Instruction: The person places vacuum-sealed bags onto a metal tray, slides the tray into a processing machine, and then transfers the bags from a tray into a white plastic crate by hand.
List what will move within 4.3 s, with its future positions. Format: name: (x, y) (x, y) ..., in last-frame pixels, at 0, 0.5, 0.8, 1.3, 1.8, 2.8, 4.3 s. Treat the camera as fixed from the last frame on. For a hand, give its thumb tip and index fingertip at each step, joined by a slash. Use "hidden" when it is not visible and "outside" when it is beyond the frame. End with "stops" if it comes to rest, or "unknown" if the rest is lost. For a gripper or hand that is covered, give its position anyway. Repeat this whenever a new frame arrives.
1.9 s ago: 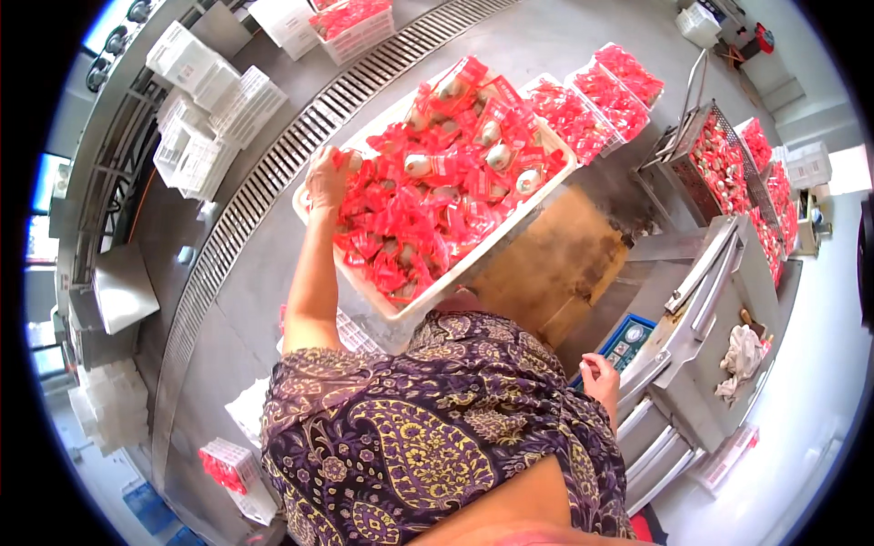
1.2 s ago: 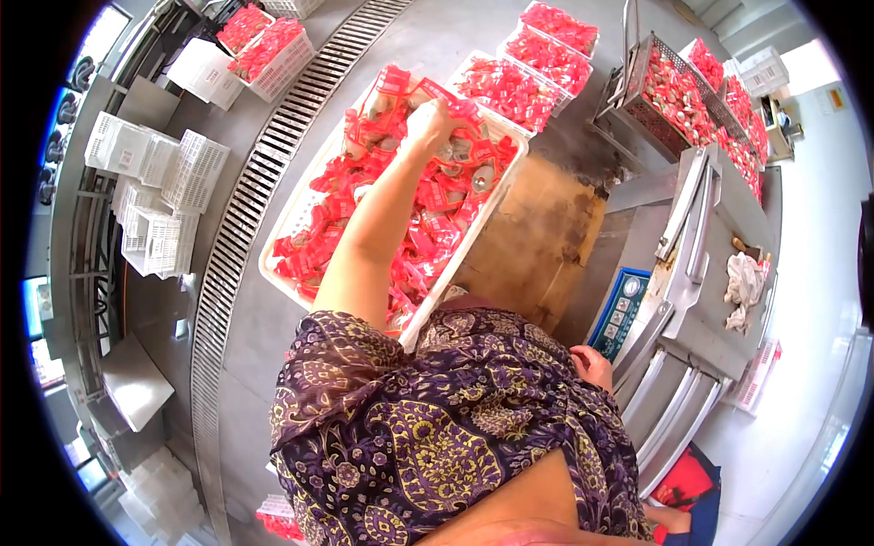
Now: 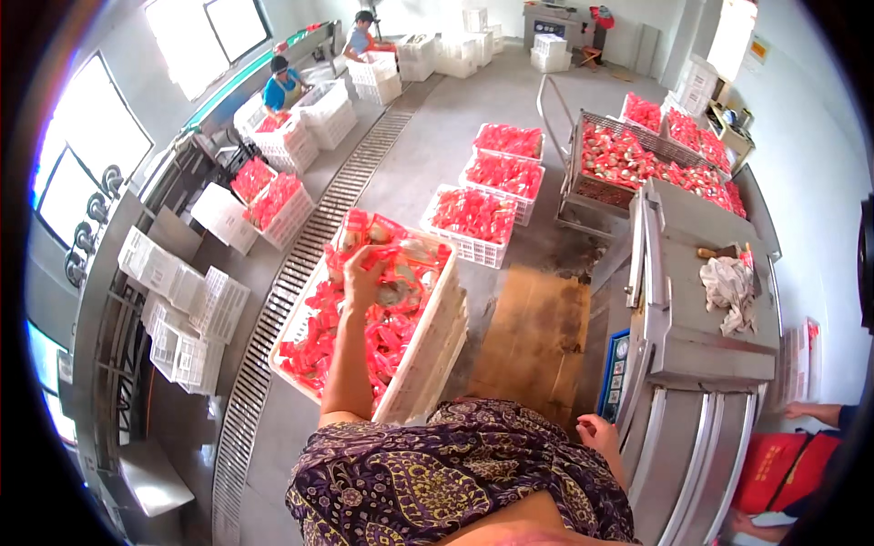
red and clear food pouch: hidden hidden hidden (659, 490) (649, 499) (640, 527) outside
red and clear food pouch: (392, 276) (597, 356) (658, 425) (675, 436) (697, 425) stops
left hand: (389, 262)/(388, 252) (607, 345)/(613, 341) (671, 417)/(676, 416) (692, 431)/(693, 421) (665, 469)/(677, 467) (623, 499)/(623, 496) (621, 522)/(630, 518)
right hand: (579, 428)/(583, 420) (606, 449)/(607, 443) (656, 445)/(685, 432) (638, 497)/(654, 490) (631, 494)/(626, 491) (621, 516)/(622, 514) outside

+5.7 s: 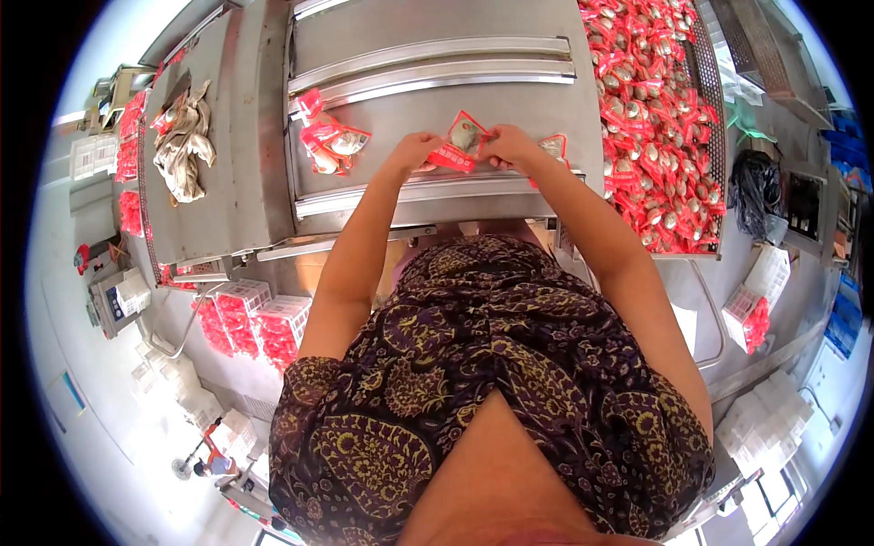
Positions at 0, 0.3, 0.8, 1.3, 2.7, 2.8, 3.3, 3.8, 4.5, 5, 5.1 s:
red and clear food pouch: (460, 142) (466, 143) (471, 139) (483, 148) (498, 159) stops
red and clear food pouch: (344, 142) (344, 142) (344, 142) (344, 142) (344, 142) (344, 141) (428, 147) (430, 151) (445, 155) (441, 155) (444, 166)
left hand: (446, 141)/(444, 145) (450, 146)/(449, 152) (444, 146)/(445, 147) (461, 155)/(459, 158) (330, 127)/(318, 119) (340, 131)/(332, 124) (411, 170)/(409, 161) (414, 156)/(408, 145) (429, 163)/(426, 155) (403, 150)/(394, 144) (355, 139)/(337, 136)
right hand: (478, 159)/(480, 146) (479, 161)/(480, 144) (491, 154)/(494, 138) (498, 183)/(501, 167) (500, 188)/(500, 175) (485, 181)/(486, 168) (443, 141)/(450, 154) (456, 158)/(458, 156) (471, 159)/(473, 149) (461, 187)/(463, 182) (465, 196)/(468, 191)

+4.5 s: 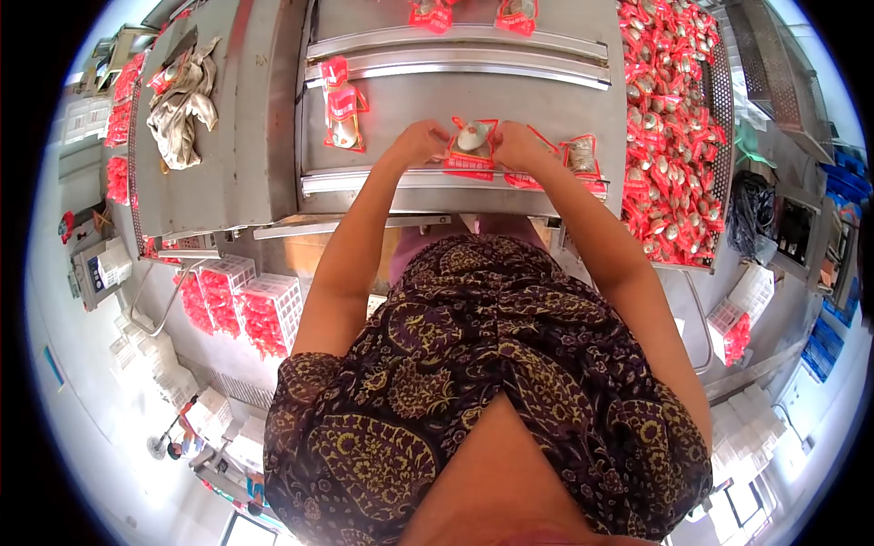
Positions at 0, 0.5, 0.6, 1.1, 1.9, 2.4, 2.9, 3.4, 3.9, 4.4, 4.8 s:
red and clear food pouch: (471, 145) (473, 145) (474, 156) (490, 143) stops
red and clear food pouch: (344, 131) (344, 131) (338, 128) (403, 138) (408, 141) (421, 152) (418, 159) (439, 142) stops
red and clear food pouch: (340, 90) (340, 90) (340, 90) (340, 90) (340, 90) (340, 90) (343, 94) (346, 146) (365, 129) (372, 143) (395, 143)
left hand: (449, 150)/(445, 141) (424, 134)/(415, 126) (375, 116)/(355, 111) (400, 154)/(406, 139) (392, 150)/(388, 137) (405, 162)/(405, 152) (346, 93)/(351, 92) (357, 153)/(353, 144) (362, 136)/(358, 127) (373, 149)/(370, 143) (391, 155)/(385, 145)
right hand: (493, 151)/(496, 141) (484, 180)/(486, 175) (487, 190)/(490, 184) (436, 136)/(434, 144) (435, 142)/(440, 121) (448, 158)/(449, 140) (426, 161)/(430, 160) (381, 142)/(387, 139) (404, 129)/(410, 104) (398, 171)/(397, 155) (497, 174)/(497, 158)

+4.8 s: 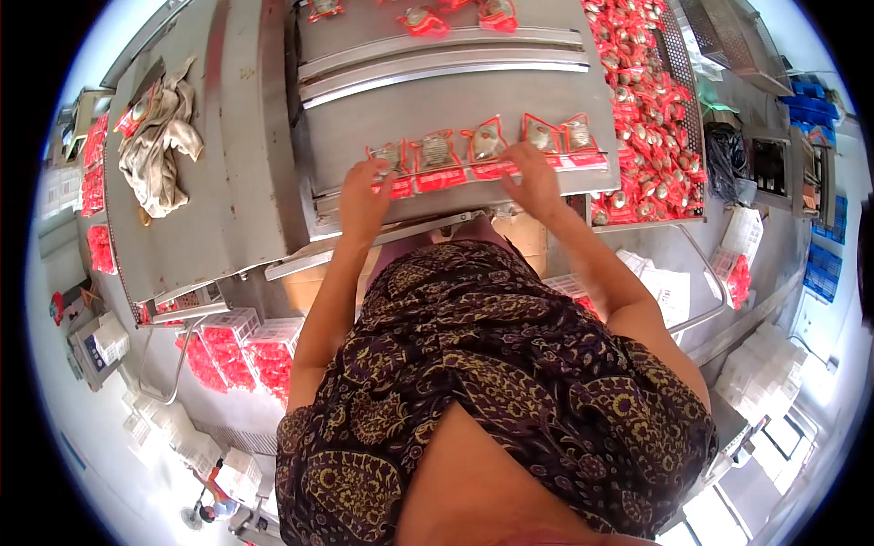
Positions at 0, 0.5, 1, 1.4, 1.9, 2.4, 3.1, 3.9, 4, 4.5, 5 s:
red and clear food pouch: hidden hidden hidden hidden hidden hidden hidden (376, 408) (414, 361) (389, 267) (379, 196)
left hand: (395, 176)/(387, 167) (495, 176)/(499, 162) (449, 177)/(450, 170) (433, 186)/(435, 167) (377, 184)/(377, 174) (398, 180)/(404, 156) (400, 483)/(388, 491) (385, 377)/(377, 374) (422, 333)/(415, 328) (379, 259)/(370, 248) (350, 195)/(346, 182)
right hand: (502, 177)/(501, 162) (545, 171)/(542, 166) (544, 171)/(540, 161) (563, 172)/(560, 157) (574, 162)/(575, 158) (576, 154)/(569, 137) (450, 239)/(443, 235) (417, 328)/(415, 335) (413, 306)/(397, 315) (400, 248)/(378, 218) (396, 188)/(388, 162)

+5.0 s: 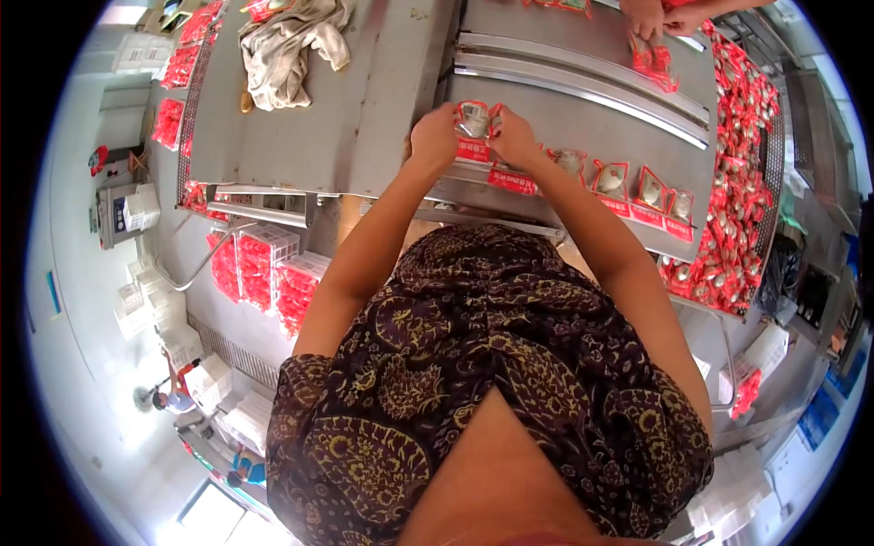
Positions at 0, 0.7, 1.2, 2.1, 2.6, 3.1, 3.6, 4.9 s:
red and clear food pouch: (474, 128) (478, 140) (545, 95) stops
metal scraper with wooden handle: (247, 96) (247, 96) (247, 96) (247, 96) (247, 96) (247, 96) (247, 96) (506, 11)
left hand: (452, 124)/(453, 114) (453, 143)/(452, 131) (377, 169)/(376, 150) (394, 165)/(393, 151) (370, 160)/(369, 146) (366, 153)/(363, 142) (380, 157)/(378, 146) (488, 72)/(486, 60)
right hand: (489, 139)/(491, 118) (474, 168)/(473, 161) (503, 193)/(499, 179) (602, 194)/(603, 177) (652, 191)/(649, 183) (635, 196)/(636, 186) (608, 205)/(605, 203) (618, 184)/(613, 174)

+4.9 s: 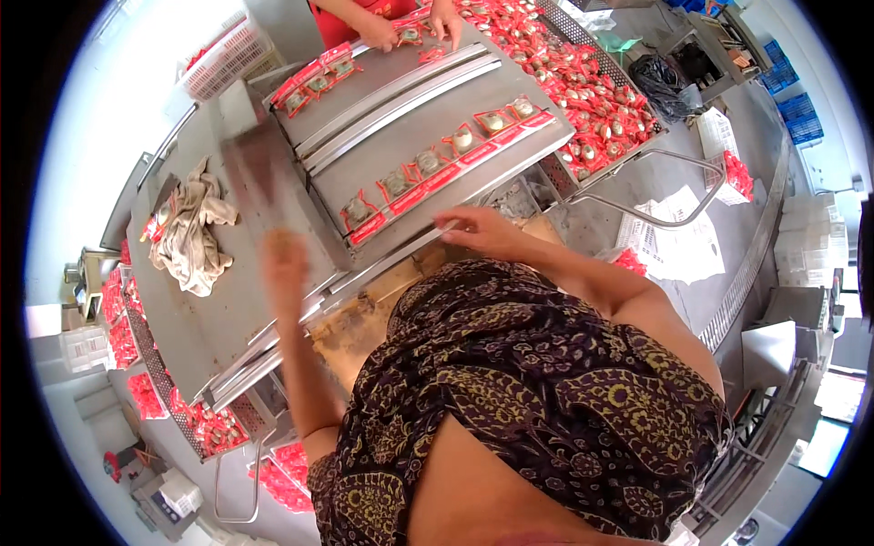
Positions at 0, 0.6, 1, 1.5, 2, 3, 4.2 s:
metal scraper with wooden handle: (265, 184) (551, 171) (551, 164) (557, 150) (557, 143) (484, 180) (182, 290)
left hand: (291, 250)/(284, 239) (479, 221)/(478, 218) (447, 227)/(447, 224) (445, 222)/(443, 218) (441, 226)/(440, 223) (406, 247)/(403, 244) (202, 320)/(212, 313)
right hand: (446, 236)/(439, 227) (528, 175)/(516, 177) (533, 161)/(522, 163) (543, 152)/(532, 154) (550, 147)/(539, 150) (484, 183)/(475, 192) (338, 233)/(334, 235)

